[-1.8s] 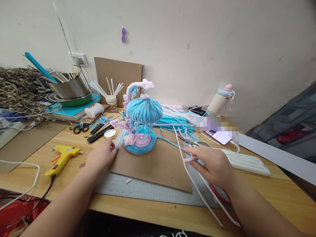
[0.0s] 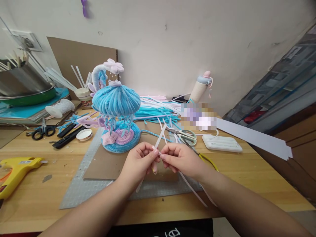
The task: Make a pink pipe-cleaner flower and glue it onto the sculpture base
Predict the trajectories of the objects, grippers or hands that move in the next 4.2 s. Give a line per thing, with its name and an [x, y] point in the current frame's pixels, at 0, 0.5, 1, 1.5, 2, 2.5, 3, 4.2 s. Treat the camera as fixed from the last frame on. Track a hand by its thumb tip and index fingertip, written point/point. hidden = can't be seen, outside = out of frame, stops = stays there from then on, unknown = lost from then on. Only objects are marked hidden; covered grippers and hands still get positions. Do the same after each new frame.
translucent hot glue stick: [153, 155] [160, 150] [166, 148] [150, 150] [160, 149] [158, 149] [165, 161] [158, 158]
short pink pipe cleaner: [160, 153] [170, 144] [176, 137] [201, 132] [161, 150] [159, 151] [161, 158] [164, 157]
left hand: [162, 149]/[156, 152] [166, 152]/[158, 155] [163, 151]/[164, 148] [145, 137]/[148, 144] [163, 151]/[161, 154] [162, 148]/[158, 155] [165, 158]/[158, 162] [164, 158]/[155, 161]
right hand: [158, 156]/[162, 160] [161, 150]/[162, 148] [172, 135]/[169, 141] [208, 124]/[187, 129] [161, 151]/[161, 155] [161, 153]/[162, 158] [162, 161]/[169, 167] [172, 154]/[177, 163]

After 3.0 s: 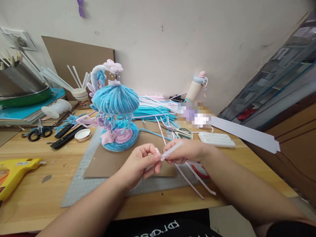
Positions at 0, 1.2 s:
translucent hot glue stick: [163, 156] [157, 154]
right hand: [161, 157]/[168, 162] [170, 150]/[175, 157]

